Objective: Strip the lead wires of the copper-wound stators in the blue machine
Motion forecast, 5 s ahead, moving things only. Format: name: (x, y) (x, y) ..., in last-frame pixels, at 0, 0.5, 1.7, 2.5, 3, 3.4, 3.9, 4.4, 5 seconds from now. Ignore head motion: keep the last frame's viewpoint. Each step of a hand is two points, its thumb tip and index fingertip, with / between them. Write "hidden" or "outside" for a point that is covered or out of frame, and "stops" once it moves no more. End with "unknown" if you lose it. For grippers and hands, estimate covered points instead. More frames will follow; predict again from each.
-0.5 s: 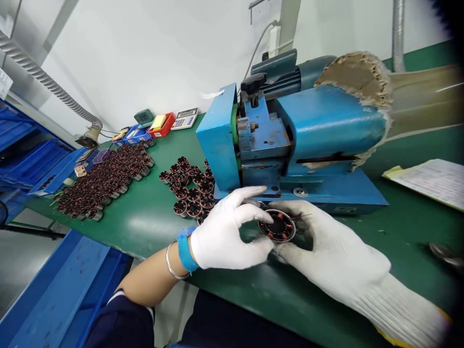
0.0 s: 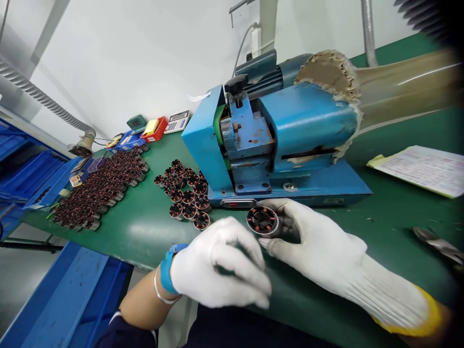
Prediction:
copper-wound stator: hidden hidden (314, 172) (290, 207) (285, 199) (294, 207) (285, 197) (298, 185) (299, 179)
left hand: (275, 290)/(264, 285) (282, 282)/(274, 273) (329, 193)/(297, 161) (317, 217)/(280, 187) (305, 210)/(276, 182) (302, 227)/(294, 196) (314, 210)/(280, 182) (341, 200)/(297, 171) (322, 184)/(300, 165)

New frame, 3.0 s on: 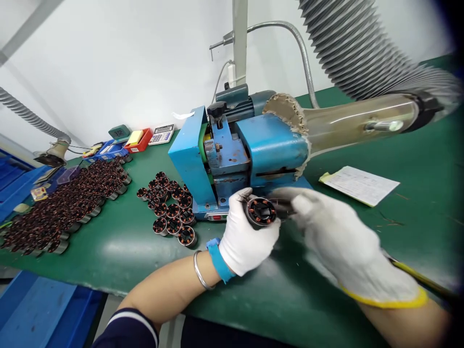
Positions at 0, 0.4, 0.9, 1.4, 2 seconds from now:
copper-wound stator: (261, 213) (269, 220) (261, 211) (270, 200) (271, 195)
left hand: (277, 222)/(253, 197) (275, 238)/(268, 210) (284, 222)/(256, 197) (303, 213)/(269, 187) (289, 199)/(271, 182)
right hand: (286, 193)/(280, 194) (279, 200)/(284, 202) (296, 190)/(293, 190) (278, 200)/(272, 182) (281, 190)/(271, 178)

